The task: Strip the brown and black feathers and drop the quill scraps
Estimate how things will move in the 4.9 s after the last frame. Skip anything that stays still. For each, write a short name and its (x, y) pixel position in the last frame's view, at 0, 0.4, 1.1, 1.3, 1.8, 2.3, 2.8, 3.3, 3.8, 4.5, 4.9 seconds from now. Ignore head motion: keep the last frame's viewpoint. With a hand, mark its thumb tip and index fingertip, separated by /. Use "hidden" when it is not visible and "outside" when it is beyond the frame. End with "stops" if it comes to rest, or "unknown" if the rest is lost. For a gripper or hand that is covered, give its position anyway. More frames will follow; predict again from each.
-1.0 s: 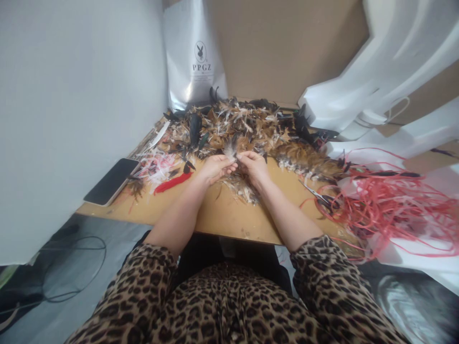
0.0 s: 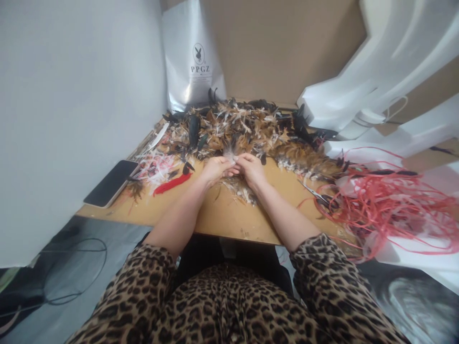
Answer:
bunch of brown and black feathers: (230, 150) (225, 148) (206, 138) (206, 138) (212, 140) (214, 141) (220, 144) (224, 148) (221, 146) stops
left hand: (237, 163)/(236, 164) (231, 160)/(232, 159) (216, 148)/(218, 148) (217, 148)/(219, 149) (221, 151)/(223, 152) (223, 153)/(223, 154) (228, 157)/(229, 157) (230, 159)/(230, 160) (227, 157)/(228, 158) stops
right hand: (234, 157)/(236, 160) (232, 165)/(230, 157) (240, 162)/(239, 164) (230, 169)/(232, 166) (235, 163)/(236, 164) (240, 162)/(238, 161) (244, 162)/(243, 161) (243, 159)/(242, 157) (242, 157)/(243, 155) (239, 154)/(241, 151) (231, 158)/(234, 155)

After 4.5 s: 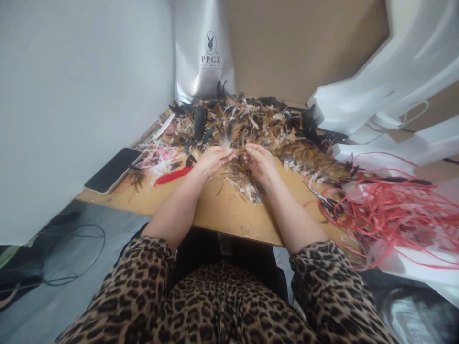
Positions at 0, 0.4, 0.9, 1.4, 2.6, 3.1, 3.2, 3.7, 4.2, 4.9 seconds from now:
bunch of brown and black feathers: (227, 139) (228, 138) (232, 142) (232, 143) (231, 145) (230, 140) (232, 142) (235, 142) (235, 144) (214, 130)
left hand: (233, 151)/(233, 152) (233, 151)/(233, 150) (236, 155)/(238, 156) (237, 156)/(237, 158) (235, 159)/(237, 160) (236, 153)/(237, 154) (238, 155)/(239, 156) (239, 157)/(239, 159) (240, 159)/(239, 161) (225, 143)/(226, 145)
right hand: (246, 148)/(248, 146) (237, 152)/(240, 150) (242, 150)/(245, 153) (243, 148)/(245, 152) (249, 154)/(242, 154) (241, 149)/(240, 156) (240, 150)/(242, 157) (241, 152)/(245, 157) (240, 153)/(243, 156) (249, 150)/(248, 151)

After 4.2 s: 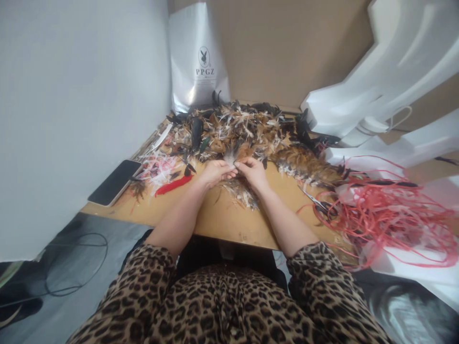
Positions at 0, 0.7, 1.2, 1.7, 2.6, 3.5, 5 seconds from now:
bunch of brown and black feathers: (231, 154) (210, 142) (211, 143) (212, 144) (213, 144) (225, 150) (210, 141)
left hand: (236, 168)/(235, 170) (221, 153)/(222, 155) (219, 154)/(221, 156) (221, 155)/(221, 156) (223, 155)/(222, 157) (232, 163)/(232, 164) (218, 152)/(219, 153)
right hand: (235, 163)/(238, 165) (244, 159)/(243, 160) (242, 158)/(241, 155) (238, 159)/(237, 160) (247, 149)/(248, 149) (234, 158)/(236, 162) (241, 160)/(240, 161)

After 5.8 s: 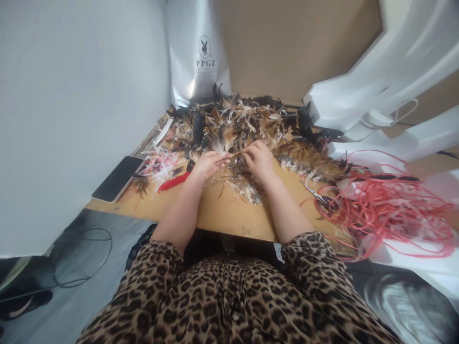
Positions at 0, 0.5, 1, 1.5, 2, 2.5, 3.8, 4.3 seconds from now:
right hand: (245, 153)/(242, 153) (244, 152)/(241, 151) (234, 152)/(236, 156) (235, 152)/(237, 156) (239, 153)/(238, 153) (243, 163)/(242, 163) (236, 151)/(236, 154) (238, 150)/(238, 153)

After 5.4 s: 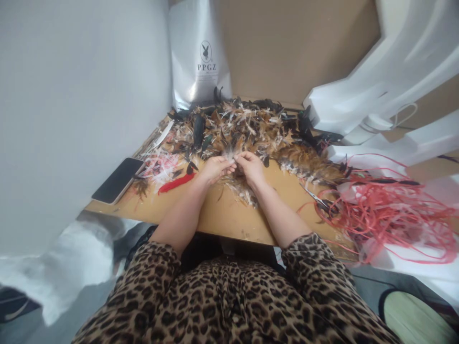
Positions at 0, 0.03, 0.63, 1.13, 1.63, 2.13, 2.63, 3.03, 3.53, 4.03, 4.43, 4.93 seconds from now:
bunch of brown and black feathers: (229, 149) (229, 149) (217, 143) (219, 143) (222, 146) (224, 147) (227, 146) (226, 148) (228, 149) (221, 144) (225, 146) (225, 147)
left hand: (236, 161)/(234, 164) (236, 161)/(234, 164) (227, 153)/(226, 156) (226, 154)/(228, 156) (229, 159)/(229, 160) (230, 160)/(231, 161) (233, 160)/(235, 160) (232, 161)/(233, 162) (234, 162)/(233, 164) (228, 156)/(228, 159) (230, 160)/(230, 162) (231, 160)/(231, 162)
right hand: (235, 155)/(237, 159) (235, 155)/(237, 159) (239, 169)/(236, 169) (242, 167)/(239, 166) (245, 160)/(241, 159) (251, 153)/(246, 150) (235, 155)/(237, 157) (237, 152)/(239, 157) (237, 152)/(238, 157) (240, 165)/(237, 166) (234, 163)/(233, 159) (235, 158)/(237, 159)

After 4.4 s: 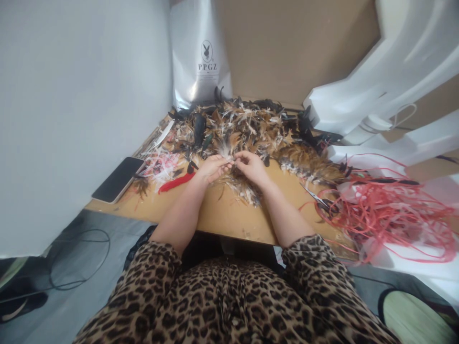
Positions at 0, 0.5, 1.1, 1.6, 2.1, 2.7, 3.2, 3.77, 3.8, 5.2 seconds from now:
bunch of brown and black feathers: (226, 145) (226, 146) (225, 146) (228, 146) (229, 147) (230, 150) (216, 139) (216, 139) (216, 139) (220, 146)
left hand: (231, 159)/(231, 161) (231, 159)/(232, 161) (232, 158)/(234, 159) (233, 158)/(234, 159) (235, 160)/(234, 163) (237, 161)/(236, 163) (225, 151)/(226, 152) (223, 150)/(224, 150) (223, 150)/(224, 150) (228, 159)/(229, 157)
right hand: (235, 162)/(233, 159) (235, 158)/(238, 158) (238, 153)/(239, 157) (238, 153)/(241, 158) (235, 156)/(237, 158) (236, 155)/(238, 158) (246, 153)/(245, 153) (234, 163)/(231, 160) (233, 163)/(231, 159) (246, 150)/(245, 149)

